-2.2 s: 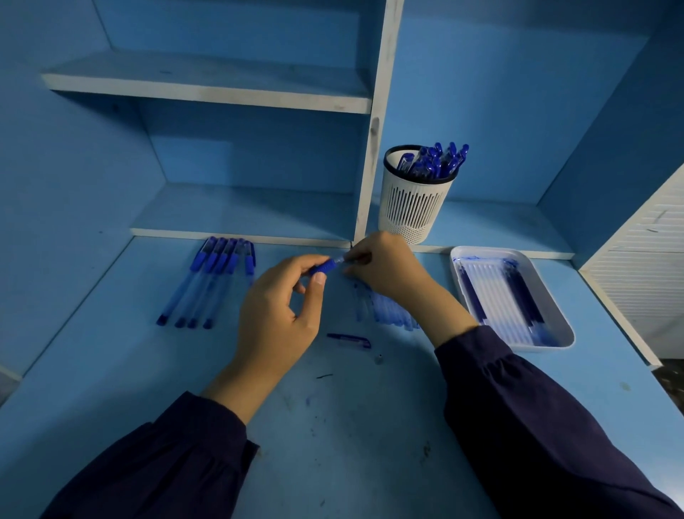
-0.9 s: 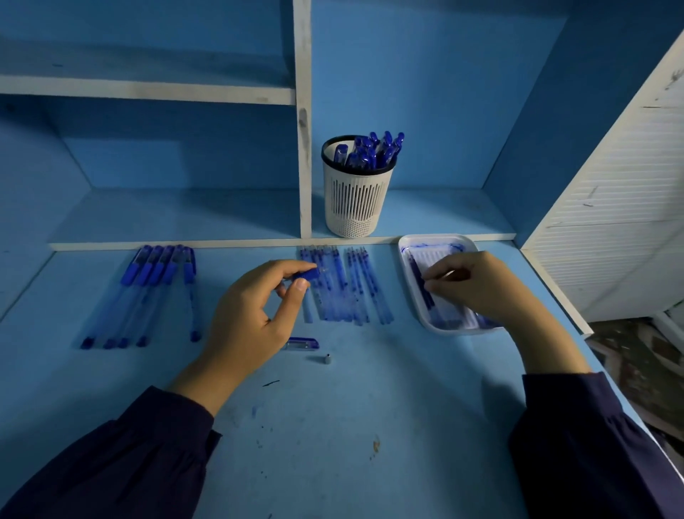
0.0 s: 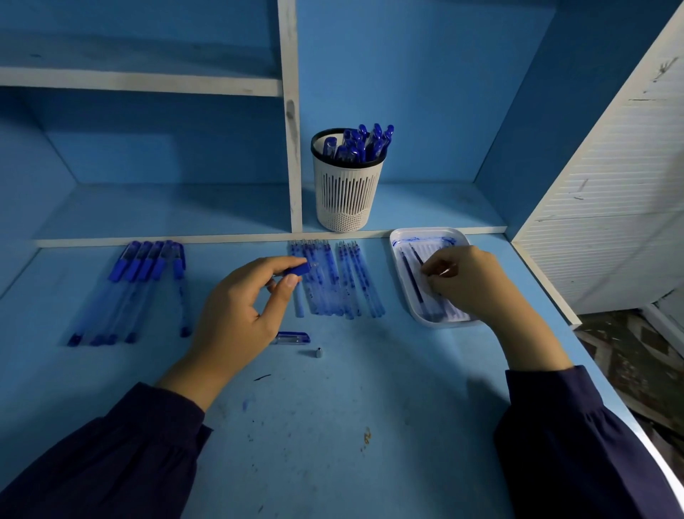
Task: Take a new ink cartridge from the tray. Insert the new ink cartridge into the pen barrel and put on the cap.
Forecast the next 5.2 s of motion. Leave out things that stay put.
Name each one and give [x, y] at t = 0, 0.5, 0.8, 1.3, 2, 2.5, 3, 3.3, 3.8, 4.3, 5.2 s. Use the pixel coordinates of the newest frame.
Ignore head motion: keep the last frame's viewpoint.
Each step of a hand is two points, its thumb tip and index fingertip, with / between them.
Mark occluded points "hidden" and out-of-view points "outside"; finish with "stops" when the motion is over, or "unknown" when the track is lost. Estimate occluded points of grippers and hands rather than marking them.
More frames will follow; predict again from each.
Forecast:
blue pen barrel: [293, 272] [297, 276] [297, 276] [297, 279] [294, 286] [280, 290] [264, 303] [270, 312] [275, 319] stops
small silver pen tip: [318, 352] [318, 352] [318, 352] [318, 352] [318, 352] [318, 352] [318, 330] [329, 297] [311, 308] [311, 306] [311, 312]
full blue ink cartridge: [421, 262] [363, 253] [360, 253] [347, 254] [331, 275] [315, 277] hidden hidden hidden hidden hidden
left hand: [292, 277]/[301, 262] [296, 282]/[303, 261] [298, 281]/[304, 260] [296, 280]/[302, 260] [298, 285]/[306, 268] [286, 292]/[293, 271] [267, 304]/[277, 280] [273, 313]/[282, 290] [279, 319]/[289, 298] [280, 321]/[291, 300] [281, 324]/[293, 303]
right hand: [434, 276]/[421, 273] [370, 249]/[377, 245] [367, 250]/[374, 247] [345, 262]/[347, 251] [344, 276]/[335, 271] [333, 293]/[336, 275] [323, 330]/[317, 328] [335, 303]/[331, 296] [321, 312]/[313, 305] [313, 312]/[315, 310] [315, 318]/[316, 309]

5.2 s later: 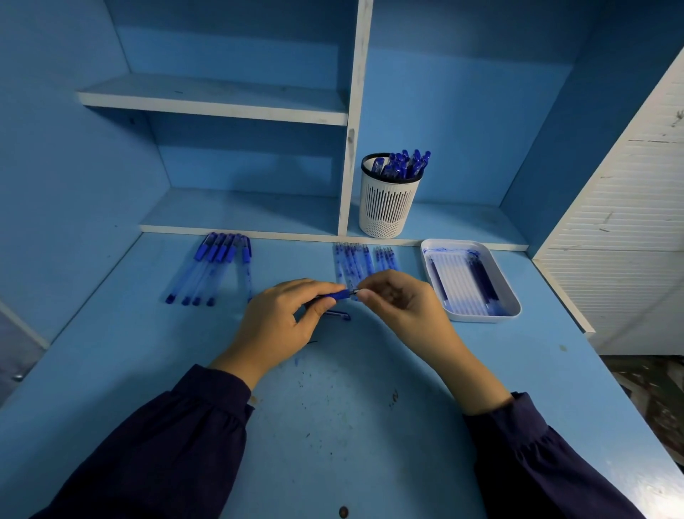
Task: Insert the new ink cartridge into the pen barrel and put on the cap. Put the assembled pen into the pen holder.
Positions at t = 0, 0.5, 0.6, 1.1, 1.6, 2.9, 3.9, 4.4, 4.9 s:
blue pen barrel: [326, 297] [326, 296] [323, 294] [311, 284] [319, 291] [328, 295] [396, 164] hidden hidden
blue pen cap: [336, 315] [336, 315] [336, 315] [336, 315] [361, 288] [349, 291] hidden hidden hidden
small silver pen tip: [355, 292] [360, 293] [356, 286] [340, 274] [347, 285] hidden hidden hidden hidden
left hand: [332, 297]/[341, 284] [333, 299]/[339, 287] [328, 294]/[334, 282] [314, 286]/[320, 274] [320, 295]/[329, 283] [328, 297]/[333, 279] [320, 268]/[313, 245] [275, 264]/[276, 252] [207, 268]/[202, 244]
right hand: [359, 296]/[359, 290] [357, 296]/[358, 291] [355, 294]/[357, 289] [353, 311]/[340, 306] [383, 283]/[368, 279] [363, 293]/[357, 277] [402, 143]/[403, 150] [328, 241]/[328, 233] [244, 289]/[245, 271]

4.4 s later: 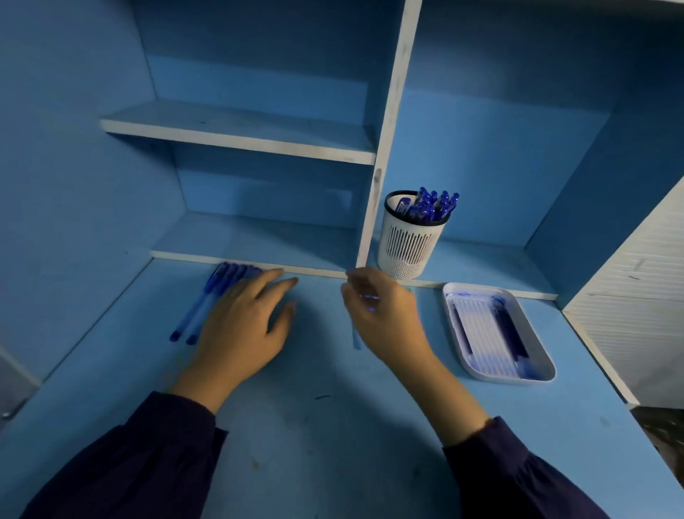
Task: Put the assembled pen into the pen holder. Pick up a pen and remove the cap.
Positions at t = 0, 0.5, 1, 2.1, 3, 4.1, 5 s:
blue pen barrel: [258, 307] [258, 307] [287, 308] [320, 339] [342, 353] [323, 338] [337, 353]
blue pen cap: [258, 282] [258, 282] [268, 282] [328, 292] [373, 344] [360, 370] [360, 370]
small silver pen tip: hidden hidden hidden hidden hidden [356, 339] [365, 359]
left hand: [289, 306]/[290, 289] [216, 302]/[213, 276] [217, 302]/[213, 275] [322, 322]/[321, 297] [350, 355]/[365, 335] [333, 346]/[340, 327] [338, 358]/[350, 344]
right hand: [347, 284]/[347, 275] [253, 328]/[255, 308] [290, 316]/[278, 302] [377, 329]/[376, 307] [383, 329]/[388, 332] [379, 344]/[374, 350] [367, 349]/[371, 360]

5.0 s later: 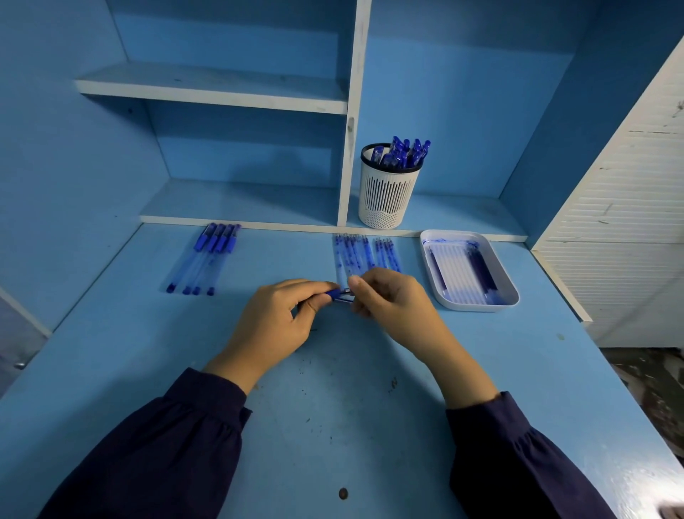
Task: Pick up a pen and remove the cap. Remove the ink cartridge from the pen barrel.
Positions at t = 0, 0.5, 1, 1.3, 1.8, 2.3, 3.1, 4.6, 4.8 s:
blue pen barrel: [324, 295] [325, 295] [325, 296] [322, 295] [321, 291] [321, 293] [317, 285] [297, 258] [308, 258]
small silver pen tip: [346, 291] [345, 291] [345, 291] [356, 288] [371, 295] [362, 312] stops
used clear ink cartridge: hidden hidden hidden hidden [343, 287] [343, 289] [362, 269] [329, 254] [333, 233]
left hand: [323, 295]/[333, 283] [322, 296]/[334, 282] [326, 296]/[335, 284] [324, 295]/[333, 283] [322, 292]/[330, 280] [322, 293]/[331, 281] [318, 286]/[326, 272] [296, 261]/[306, 244] [307, 260]/[314, 245]
right hand: [347, 283]/[353, 295] [348, 288]/[349, 288] [349, 297]/[349, 285] [356, 295]/[355, 288] [374, 300]/[372, 301] [367, 313]/[364, 308] [394, 260]/[388, 255] [345, 237]/[336, 236] [384, 229]/[377, 226]

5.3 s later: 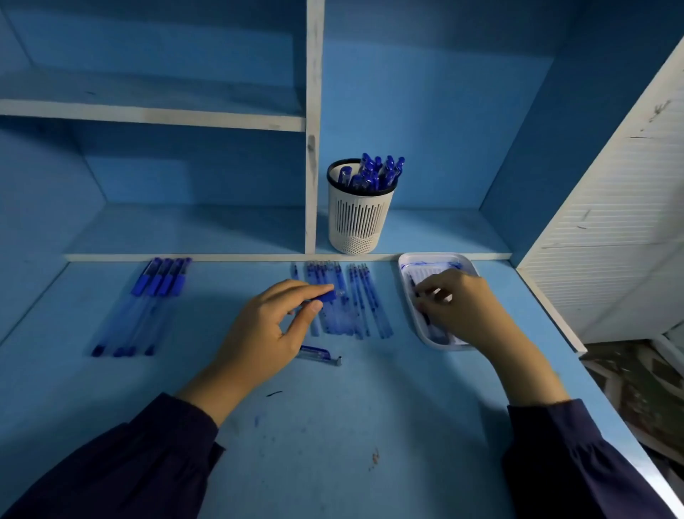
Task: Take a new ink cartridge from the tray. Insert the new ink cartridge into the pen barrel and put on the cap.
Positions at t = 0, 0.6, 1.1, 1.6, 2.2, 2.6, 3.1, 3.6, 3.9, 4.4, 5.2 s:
blue pen barrel: [320, 297] [321, 298] [319, 300] [319, 301] [318, 301] [316, 302] [312, 311] [301, 326] [291, 327] [297, 329] [303, 337]
small silver pen tip: [338, 361] [338, 361] [338, 361] [338, 361] [338, 361] [338, 361] [338, 361] [338, 361] [338, 357] [347, 313] [332, 330]
full blue ink cartridge: [418, 293] [422, 287] [430, 282] [387, 273] [381, 276] [362, 278] [351, 291] [334, 312] [324, 310] [330, 318] hidden
left hand: [317, 300]/[328, 283] [317, 301]/[328, 284] [317, 302]/[326, 284] [318, 303]/[326, 285] [318, 304]/[328, 284] [314, 302]/[325, 284] [314, 313]/[323, 291] [303, 325]/[316, 304] [293, 325]/[307, 302] [296, 328]/[309, 309] [301, 335]/[317, 317]
right hand: [420, 299]/[419, 299] [426, 297]/[416, 293] [434, 279]/[423, 273] [396, 270]/[403, 268] [394, 274]/[398, 271] [380, 274]/[367, 268] [366, 283]/[367, 277] [349, 312]/[344, 297] [343, 356]/[338, 349] [361, 320]/[353, 313] [336, 339]/[336, 327]

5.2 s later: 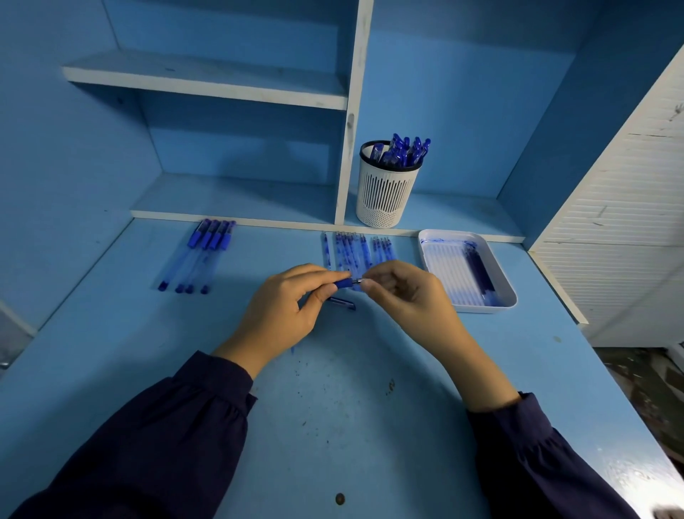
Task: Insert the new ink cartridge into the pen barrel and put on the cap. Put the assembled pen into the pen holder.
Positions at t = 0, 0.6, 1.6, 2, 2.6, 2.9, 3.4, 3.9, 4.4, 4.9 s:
blue pen barrel: [335, 285] [335, 287] [328, 284] [309, 274] [318, 282] [322, 289] [324, 284] [370, 243] [448, 84] [408, 150]
blue pen cap: [341, 303] [341, 303] [341, 303] [339, 301] [357, 283] [348, 290] [346, 283] [408, 235] [477, 61] [417, 143]
small silver pen tip: [359, 281] [364, 283] [353, 283] [339, 269] [347, 279] hidden hidden hidden hidden hidden
left hand: [333, 282]/[347, 269] [330, 284]/[345, 270] [326, 282]/[337, 271] [310, 275]/[322, 263] [320, 283]/[332, 271] [318, 289]/[332, 274] [317, 283]/[333, 270] [299, 243]/[306, 216] [308, 258]/[309, 237] [310, 261]/[310, 238]
right hand: [363, 287]/[363, 278] [361, 290]/[363, 277] [356, 284]/[359, 280] [350, 308]/[344, 297] [372, 277]/[363, 276] [358, 288]/[353, 283] [358, 279]/[351, 272] [411, 242]/[418, 231] [492, 63]/[495, 48] [421, 135]/[418, 124]

